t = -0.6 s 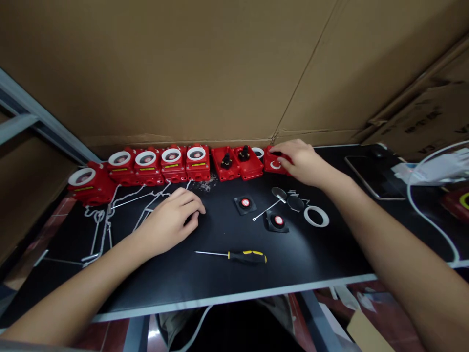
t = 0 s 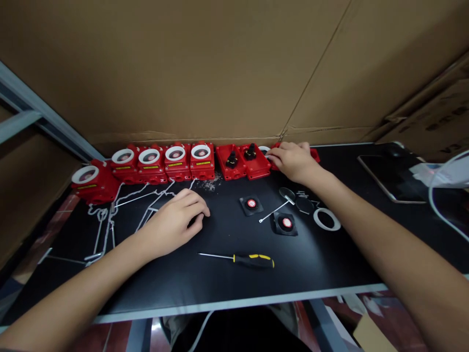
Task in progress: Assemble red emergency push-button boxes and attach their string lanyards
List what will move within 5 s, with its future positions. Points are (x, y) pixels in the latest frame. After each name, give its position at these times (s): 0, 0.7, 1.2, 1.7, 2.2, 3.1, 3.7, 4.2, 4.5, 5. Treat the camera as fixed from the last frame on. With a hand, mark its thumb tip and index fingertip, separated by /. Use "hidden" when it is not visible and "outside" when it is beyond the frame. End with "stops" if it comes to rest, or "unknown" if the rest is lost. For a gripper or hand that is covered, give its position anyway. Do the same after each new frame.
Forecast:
red box cover with round opening: (276, 159) (236, 196) (230, 219) (226, 225) (229, 220) (221, 227) stops
white plastic ring: (265, 152) (215, 199) (206, 211) (214, 211) (228, 202) (219, 212) stops
left hand: (202, 214)/(208, 219) (210, 222)/(207, 198) (202, 221)/(202, 218) (207, 217)/(208, 217) (223, 231)/(217, 188) (216, 232)/(214, 206) stops
right hand: (271, 156)/(266, 157) (229, 200)/(229, 202) (230, 212)/(223, 203) (221, 225)/(215, 204) (231, 215)/(227, 198) (221, 227)/(217, 208) (221, 226)/(226, 215) (219, 226)/(222, 212) (217, 229)/(218, 205) (225, 222)/(233, 213)

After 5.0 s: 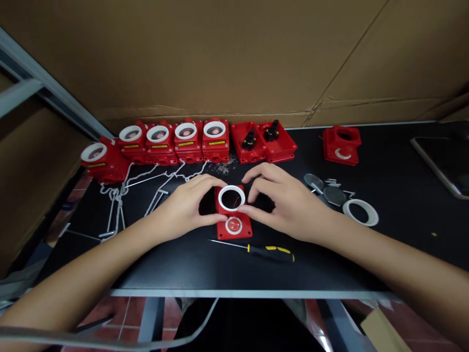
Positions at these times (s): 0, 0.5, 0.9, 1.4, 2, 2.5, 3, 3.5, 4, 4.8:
right hand: (239, 209)/(248, 200) (239, 205)/(252, 202) (236, 215)/(244, 198) (233, 219)/(234, 189) (233, 218)/(232, 191) (237, 211)/(238, 194) (235, 220)/(236, 194) stops

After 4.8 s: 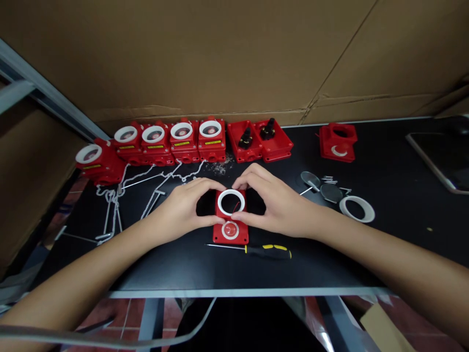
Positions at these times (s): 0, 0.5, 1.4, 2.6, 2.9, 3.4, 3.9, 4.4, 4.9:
white plastic ring: (231, 202) (232, 203) (233, 204) (231, 206) (231, 207) (230, 205) (221, 206) (220, 202) (221, 200)
left hand: (228, 220)/(225, 195) (228, 228)/(221, 190) (229, 231)/(221, 193) (228, 231)/(218, 194) (229, 229)/(218, 195) (226, 222)/(217, 198) (228, 231)/(228, 194) (211, 213)/(227, 190) (226, 220)/(214, 212)
right hand: (232, 218)/(233, 196) (232, 221)/(230, 198) (234, 219)/(235, 196) (231, 222)/(223, 196) (227, 221)/(227, 194) (225, 217)/(229, 197) (232, 217)/(225, 193) (299, 156)/(283, 153) (307, 151)/(298, 152)

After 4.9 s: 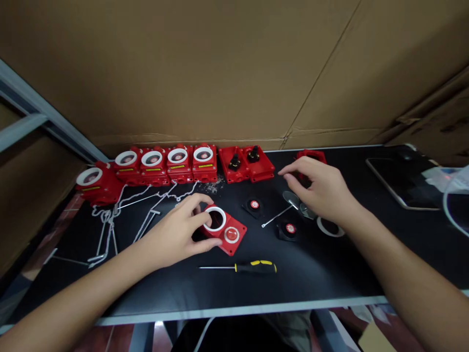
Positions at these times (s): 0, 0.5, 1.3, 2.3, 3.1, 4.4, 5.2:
red box cover with round opening: (224, 229) (199, 217) (193, 214) (200, 222) stops
white plastic ring: (214, 219) (198, 204) (194, 200) (187, 196) (187, 196) hidden hidden
red box base with black switch: (234, 164) (234, 164) (232, 166) (228, 215) stops
black square push-button with red centre: (254, 206) (254, 206) (254, 206) (255, 205) (254, 198) (228, 215) (229, 216)
left hand: (218, 238)/(208, 230) (190, 214)/(195, 215) (197, 234)/(193, 208) (214, 237)/(216, 228) (214, 237)/(217, 234) (218, 219)/(220, 212) (220, 224)/(223, 211)
right hand: (286, 175)/(279, 175) (285, 176)/(279, 175) (242, 177)/(240, 174) (259, 209)/(253, 197) (256, 201)/(255, 198) (233, 222)/(229, 210) (233, 228)/(231, 211)

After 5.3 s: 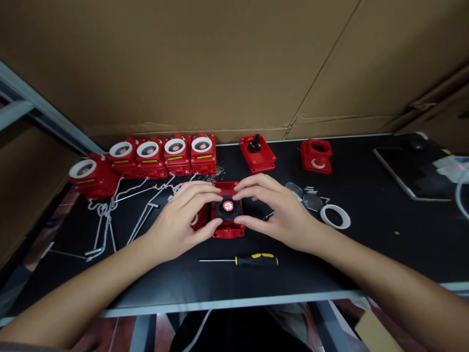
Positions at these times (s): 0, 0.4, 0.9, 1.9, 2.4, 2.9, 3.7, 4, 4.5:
red box cover with round opening: (199, 216) (199, 216) (199, 216) (199, 216) (199, 216) (192, 209) (174, 192) (217, 221) (232, 179)
white plastic ring: hidden hidden hidden hidden hidden (191, 194) (170, 179) (211, 216) (249, 175)
round clear glass disc: (293, 190) (295, 189) (293, 188) (228, 206) stops
left hand: (218, 217)/(221, 203) (217, 220)/(220, 201) (213, 217)/(215, 198) (221, 221)/(220, 191) (221, 221)/(219, 191) (195, 206)/(195, 198) (160, 200)/(165, 200) (176, 217)/(191, 226) (210, 191)/(201, 151)
right hand: (237, 218)/(235, 198) (295, 184)/(297, 177) (287, 193)/(290, 184) (228, 217)/(222, 196) (228, 218)/(222, 194) (251, 196)/(245, 176) (262, 187)/(252, 169) (245, 251)/(225, 173) (239, 215)/(265, 174)

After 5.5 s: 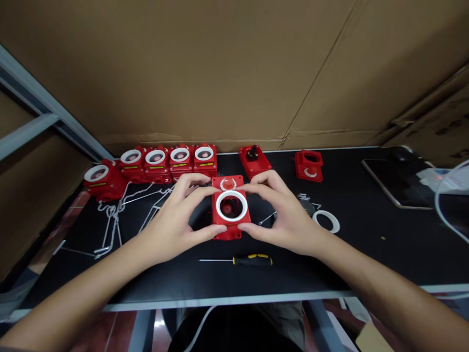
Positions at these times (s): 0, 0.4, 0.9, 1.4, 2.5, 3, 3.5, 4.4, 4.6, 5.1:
white plastic ring: (232, 205) (230, 207) (231, 208) (232, 208) (235, 208) (237, 208) (238, 209) (228, 219) (230, 215) (230, 213)
left hand: (225, 226)/(221, 193) (223, 225)/(222, 196) (224, 227)/(222, 196) (208, 200)/(209, 196) (221, 214)/(219, 202) (224, 216)/(220, 205) (223, 213)/(219, 204) (229, 213)/(220, 201) (229, 203)/(221, 195) (229, 195)/(223, 188)
right hand: (236, 228)/(236, 193) (234, 228)/(234, 195) (235, 229)/(235, 196) (238, 229)/(238, 197) (240, 229)/(239, 194) (241, 229)/(240, 193) (240, 231)/(239, 193) (232, 239)/(233, 199) (233, 236)/(235, 197) (233, 233)/(235, 195)

